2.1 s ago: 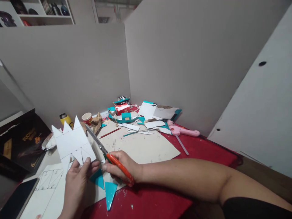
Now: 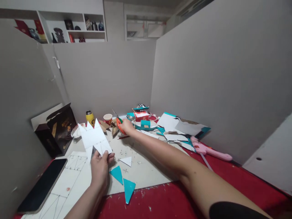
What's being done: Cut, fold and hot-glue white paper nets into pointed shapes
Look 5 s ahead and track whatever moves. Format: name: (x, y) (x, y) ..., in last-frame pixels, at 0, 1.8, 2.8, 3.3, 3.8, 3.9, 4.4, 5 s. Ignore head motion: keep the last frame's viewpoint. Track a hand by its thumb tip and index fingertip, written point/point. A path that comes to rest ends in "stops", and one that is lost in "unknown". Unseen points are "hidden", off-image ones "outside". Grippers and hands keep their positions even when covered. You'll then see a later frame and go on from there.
white paper net with pointed tabs: (94, 136) (54, 132) (73, 116) (83, 119) (86, 123) stops
orange and green scissors: (119, 122) (102, 126) (131, 162) (128, 162) stops
brown cardboard model: (109, 127) (92, 126) hidden hidden hidden hidden hidden hidden
left hand: (110, 150)/(107, 148) (80, 140)/(78, 139) (98, 138)/(96, 132) (104, 139)/(101, 135) (105, 140)/(103, 136) (105, 140)/(103, 137) (105, 142)/(104, 139) (105, 142)/(103, 139)
right hand: (118, 125)/(119, 124) (98, 124)/(98, 122) (127, 171)/(134, 169) (124, 169)/(129, 172) unknown

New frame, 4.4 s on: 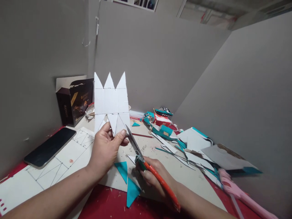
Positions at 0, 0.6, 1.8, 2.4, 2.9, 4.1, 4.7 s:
left hand: (128, 130)/(125, 126) (128, 131)/(125, 126) (127, 131)/(124, 128) (127, 131)/(125, 126) (128, 131)/(125, 128) (127, 131)/(128, 133) (128, 132)/(128, 135)

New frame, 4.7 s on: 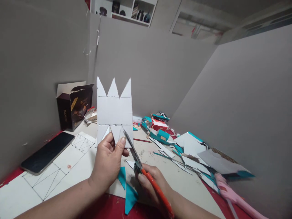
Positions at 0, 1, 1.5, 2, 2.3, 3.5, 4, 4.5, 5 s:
white paper net with pointed tabs: (115, 111) (115, 112) (122, 105) (108, 113) (108, 114) (108, 116) (107, 118) (91, 108) (107, 119)
orange and green scissors: (142, 170) (142, 169) (146, 161) (144, 172) (144, 171) (145, 172) (146, 169) (141, 163) (140, 157)
white and teal triangular offcut: hidden hidden hidden hidden hidden (123, 149) (120, 148) (109, 128) (123, 144)
left hand: (127, 137)/(127, 140) (128, 140)/(128, 142) (132, 145)/(127, 144) (116, 129)/(112, 122) (115, 131)/(112, 125) (115, 132)/(113, 128) (114, 132)/(113, 126) (103, 119)/(99, 113) (118, 132)/(113, 125)
right hand: (137, 175)/(142, 183) (136, 175)/(142, 182) (141, 164)/(148, 174) (140, 181)/(148, 189) (141, 180)/(148, 188) (143, 179)/(152, 191) (148, 173)/(158, 194) (138, 168)/(149, 174) (142, 156)/(144, 158)

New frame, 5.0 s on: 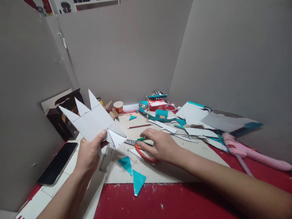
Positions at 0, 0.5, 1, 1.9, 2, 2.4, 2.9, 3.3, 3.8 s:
white paper net with pointed tabs: (94, 122) (110, 130) (89, 124) (134, 143) (135, 144) (134, 145) (135, 146) (135, 140) (144, 122)
orange and green scissors: (138, 145) (144, 139) stops
white and teal triangular offcut: (116, 139) (132, 149) (130, 163) hidden hidden hidden hidden hidden (133, 165)
left hand: (106, 130)/(102, 125) (120, 140)/(118, 138) (102, 130)/(98, 126) (132, 146)/(135, 154) (128, 143)/(134, 146) (127, 143)/(131, 145) (132, 148)/(129, 130) (126, 141)/(124, 131) (117, 136)/(122, 133)
right hand: (139, 144)/(143, 145) (134, 147)/(142, 158) (134, 162)/(147, 174) (138, 142)/(140, 149) (138, 143)/(140, 150) (139, 146)/(142, 151) (140, 143)/(137, 148) (140, 139)/(139, 142) (150, 125)/(148, 124)

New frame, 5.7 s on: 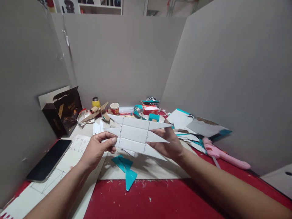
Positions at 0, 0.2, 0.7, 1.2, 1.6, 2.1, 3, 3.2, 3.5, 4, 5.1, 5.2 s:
white paper net with pointed tabs: (134, 134) (131, 133) (131, 136) (133, 135) (130, 142) (117, 113) (117, 120) (119, 125) (127, 139) (131, 151) (133, 153) (133, 153)
teal triangular scraps: (127, 172) (127, 172) (127, 172) (127, 172) (127, 172) (126, 167) (128, 173) (137, 176) (175, 150) (182, 149) stops
left hand: (117, 139)/(116, 139) (115, 137)/(114, 138) (109, 131)/(109, 134) (105, 127)/(107, 128) (126, 160)/(130, 158) (105, 131)/(106, 126) (104, 132)/(110, 128) (108, 137)/(114, 132) (118, 153)/(125, 149) (125, 167)/(130, 164) (125, 162)/(126, 165) (123, 163)/(125, 165)

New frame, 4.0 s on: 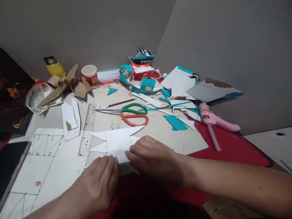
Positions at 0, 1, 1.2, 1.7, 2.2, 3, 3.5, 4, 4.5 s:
left hand: (111, 174)/(119, 164) (110, 174)/(114, 168) (108, 172)/(112, 166) (106, 159)/(114, 159) (109, 152)/(108, 155) (107, 163)/(114, 156) (110, 165)/(115, 158) (110, 162)/(116, 155) (113, 150)/(112, 157)
right hand: (131, 160)/(133, 161) (136, 167)/(134, 169) (136, 168)/(136, 170) (133, 160)/(128, 158) (139, 156)/(129, 154) (133, 161)/(129, 160) (128, 165)/(126, 162) (123, 163)/(122, 162) (128, 160)/(123, 151)

